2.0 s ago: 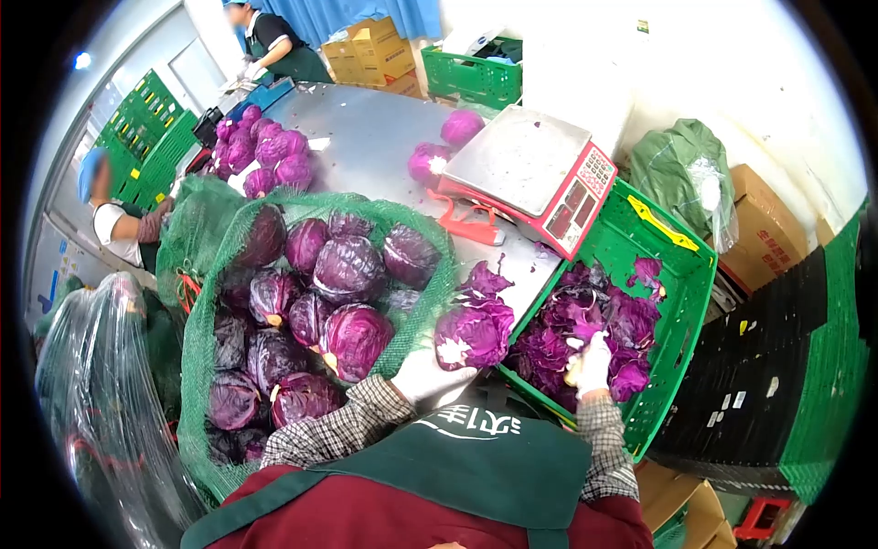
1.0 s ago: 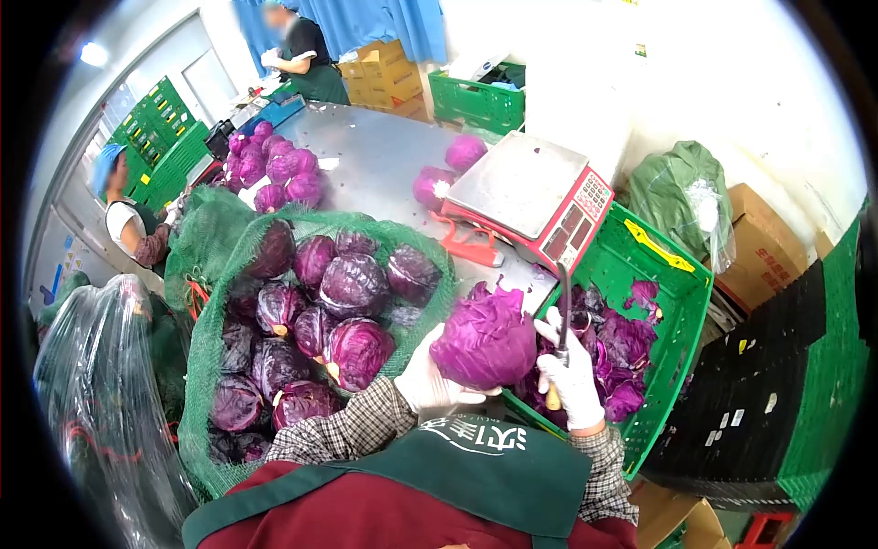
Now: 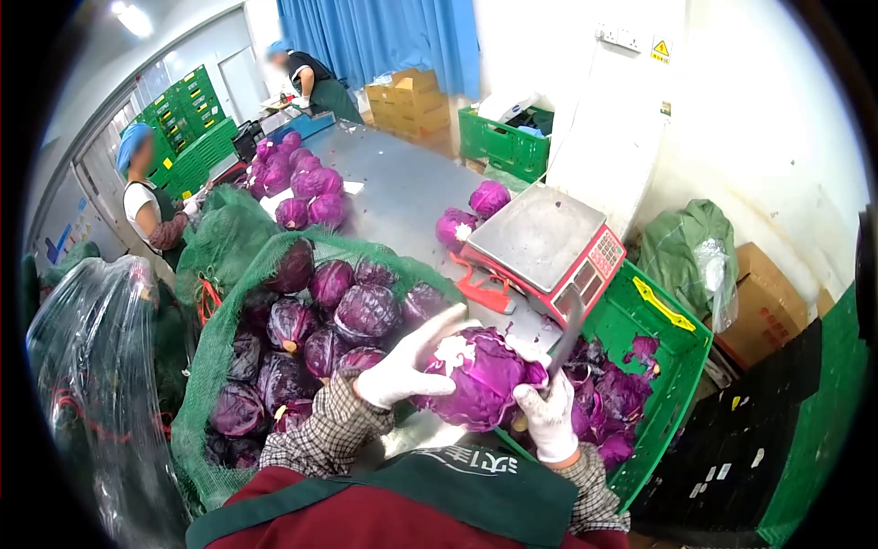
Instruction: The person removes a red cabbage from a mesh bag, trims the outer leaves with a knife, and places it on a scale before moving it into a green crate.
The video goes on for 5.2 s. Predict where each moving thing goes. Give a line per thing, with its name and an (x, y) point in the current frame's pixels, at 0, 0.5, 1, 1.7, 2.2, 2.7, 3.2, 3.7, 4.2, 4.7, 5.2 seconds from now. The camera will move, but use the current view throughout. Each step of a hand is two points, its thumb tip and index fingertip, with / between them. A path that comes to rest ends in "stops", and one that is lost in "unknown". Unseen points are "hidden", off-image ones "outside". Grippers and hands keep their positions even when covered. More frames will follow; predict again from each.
red cabbage: (471, 377) (485, 361) (527, 218) (505, 215) (493, 222) (512, 363) (503, 384) (512, 383) (477, 390) (495, 385) (498, 387)
curved knife with wooden handle: (560, 350) (581, 342) (548, 360) (512, 379) (532, 361) (553, 372) (536, 392) (559, 390) (578, 388) hidden hidden
left hand: (445, 391)/(465, 311) (469, 338)/(497, 319) (539, 222)/(515, 183) (517, 204)/(494, 179) (501, 229)/(478, 197) (493, 394)/(514, 312) (503, 410)/(489, 352) (522, 415)/(502, 364) (483, 425)/(474, 364) (494, 418)/(491, 351) (497, 422)/(492, 355)
right hand: (507, 392)/(524, 344) (556, 350)/(547, 358) (520, 389)/(522, 376) (498, 408)/(495, 401) (513, 388)/(516, 381) (526, 383)/(537, 362) (524, 417)/(536, 395) (524, 406)/(527, 384) (579, 390)/(567, 401) (520, 406)/(529, 385) (524, 391)/(527, 388)

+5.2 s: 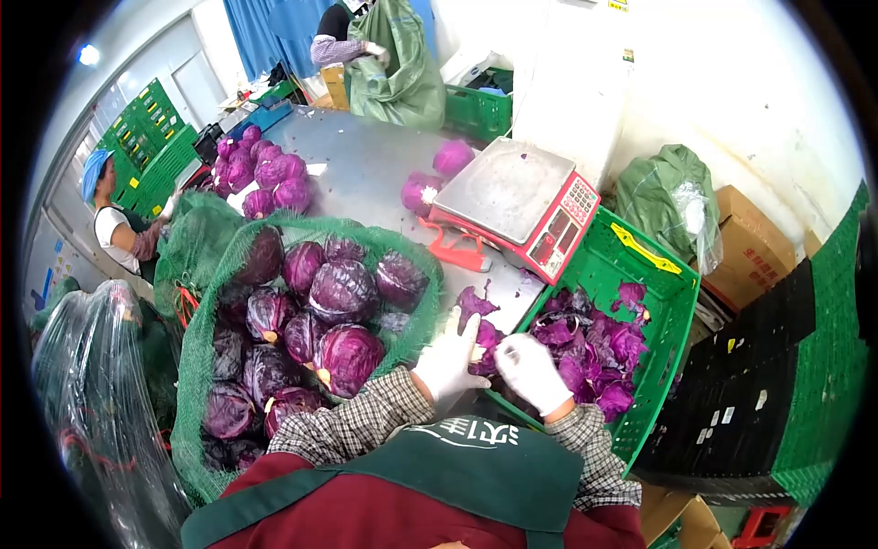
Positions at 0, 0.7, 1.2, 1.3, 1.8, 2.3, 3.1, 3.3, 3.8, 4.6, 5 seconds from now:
red cabbage: (481, 347) (466, 362) (462, 316) (466, 312) (458, 320) (455, 354) (443, 321) (439, 303) (406, 223) (393, 146) (415, 162)
curved knife with wooden handle: hidden hidden (584, 301) (572, 303) (490, 313) (595, 273) (530, 309) (503, 317) (527, 289) (470, 280) (474, 290)
left hand: (486, 384)/(471, 315) (466, 399)/(450, 332) (431, 292)/(484, 290) (434, 286)/(489, 286) (499, 354)/(499, 312) (480, 355)/(486, 329) (453, 318)/(487, 316) (478, 335)/(482, 305) (367, 211)/(406, 206) (389, 136)/(384, 147) (424, 156)/(392, 159)
right hand: (509, 348)/(512, 345) (492, 360)/(493, 351) (556, 344)/(568, 323) (525, 347)/(543, 313) (489, 352)/(504, 298) (567, 303)/(573, 285) (518, 340)/(527, 315) (485, 338)/(495, 312) (511, 321)/(517, 302) (468, 311)/(463, 303) (472, 315)/(474, 317)

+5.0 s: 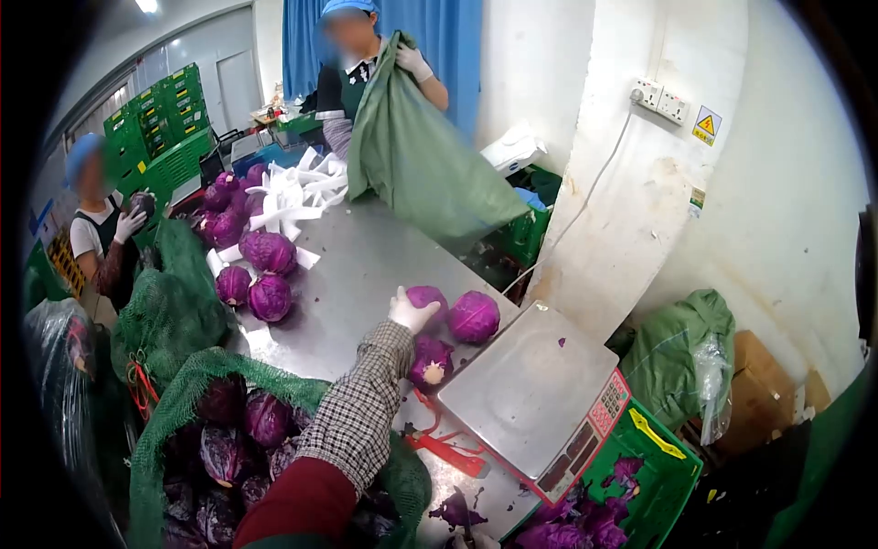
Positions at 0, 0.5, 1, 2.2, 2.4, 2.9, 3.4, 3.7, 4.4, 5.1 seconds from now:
curved knife with wooden handle: (464, 503) (466, 507) outside outside outside outside (508, 548) outside outside outside
left hand: (438, 305)/(397, 290) (416, 313)/(399, 300) outside/(285, 517) outside outside/(457, 543) outside/(459, 537) outside outside outside outside
right hand: (456, 534)/(457, 533) (459, 538)/(457, 523) outside outside outside outside outside outside outside outside

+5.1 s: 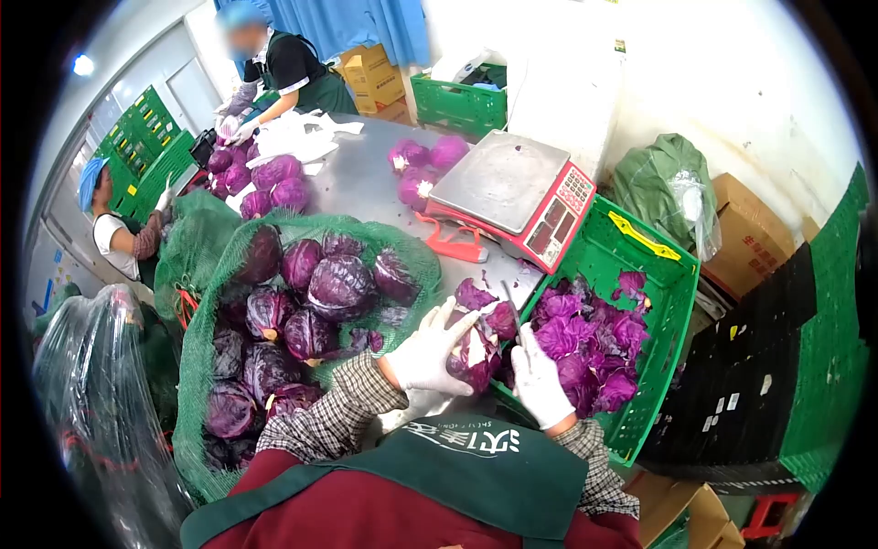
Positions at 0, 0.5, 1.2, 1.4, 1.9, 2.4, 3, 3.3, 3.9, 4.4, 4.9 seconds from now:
red cabbage: (471, 350) (471, 350) (486, 342) (486, 336) (494, 340) (471, 348) (472, 344) (477, 342) (450, 338) (469, 333) (465, 332)
curved knife with wooden handle: (514, 318) (506, 327) (532, 322) (499, 327) (526, 356) (549, 380) (498, 328) (504, 333) (572, 355) (507, 332) (506, 319)
left hand: (467, 387)/(473, 310) (469, 382)/(466, 315) (491, 372)/(474, 292) (498, 371)/(467, 298) (501, 370)/(477, 303) (465, 376)/(451, 305) (474, 383)/(440, 303) (478, 381)/(443, 301) (444, 364)/(424, 294) (480, 359)/(442, 293) (483, 345)/(444, 294)
right hand: (518, 354)/(529, 324) (504, 337)/(509, 319) (533, 348)/(539, 324) (507, 355)/(518, 326) (526, 326)/(527, 321) (534, 356)/(558, 331) (479, 354)/(496, 337) (494, 367)/(505, 342) (547, 369)/(555, 356) (485, 351)/(498, 334) (495, 348)/(500, 338)

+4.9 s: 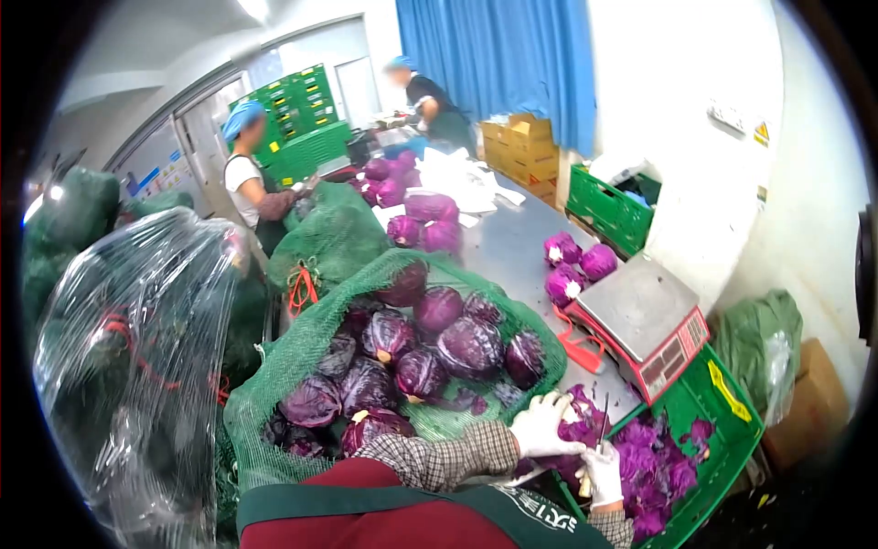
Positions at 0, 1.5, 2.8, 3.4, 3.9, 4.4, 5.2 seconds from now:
red cabbage: (569, 432) (581, 447) (567, 428) (579, 442) (557, 425) (561, 430) (589, 449)
curved knife with wooden handle: (601, 432) (641, 466) (629, 467) (602, 424) (640, 489) (604, 449) (603, 446)
left hand: (580, 449)/(565, 393) (568, 475)/(581, 413) (555, 450)/(553, 394) (572, 472)/(582, 409) (558, 430)/(557, 397) (558, 422)/(556, 396) (573, 477)/(590, 411)
right hand: (581, 453)/(588, 446) (631, 477)/(646, 465) (606, 477)/(617, 471) (596, 453)/(608, 434) (616, 490)/(628, 479) (581, 462)/(593, 451) (591, 472)/(608, 453)

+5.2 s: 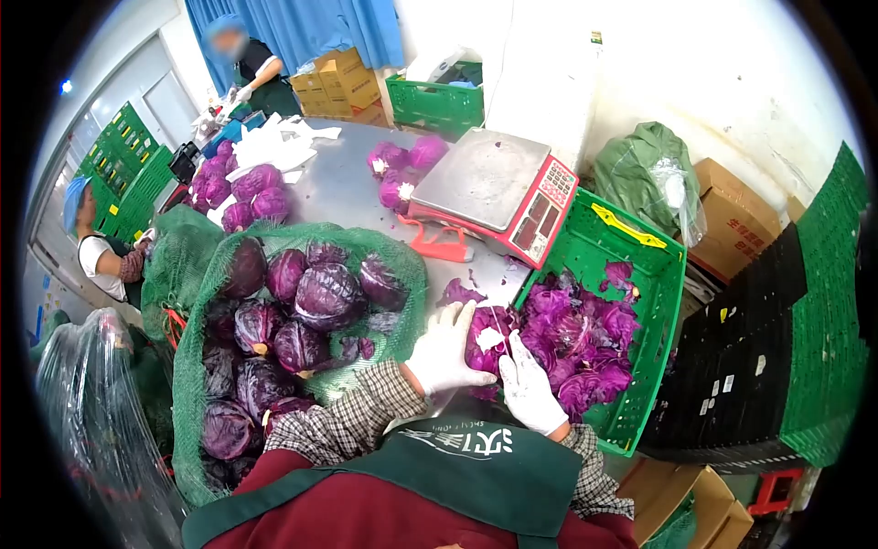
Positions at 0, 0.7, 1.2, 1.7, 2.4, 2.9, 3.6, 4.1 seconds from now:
red cabbage: (488, 343) (473, 330) (474, 332) (462, 355) (465, 342) (450, 340) (434, 354) (442, 360)
curved knife with wooden handle: (502, 334) (482, 299) (508, 297) (531, 295) (483, 342) (535, 353) (466, 346) (479, 341)
left hand: (489, 379)/(467, 303) (492, 355)/(448, 303) (495, 357)/(445, 310) (466, 387)/(427, 334) (470, 376)/(446, 310) (456, 365)/(430, 304) (445, 371)/(410, 325) (453, 391)/(423, 330)
right hand: (505, 365)/(513, 338) (498, 326)/(501, 321) (489, 322)/(490, 319) (533, 319)/(531, 322) (479, 360)/(489, 327) (522, 364)/(527, 354) (473, 369)/(481, 372) (460, 362)/(467, 347)

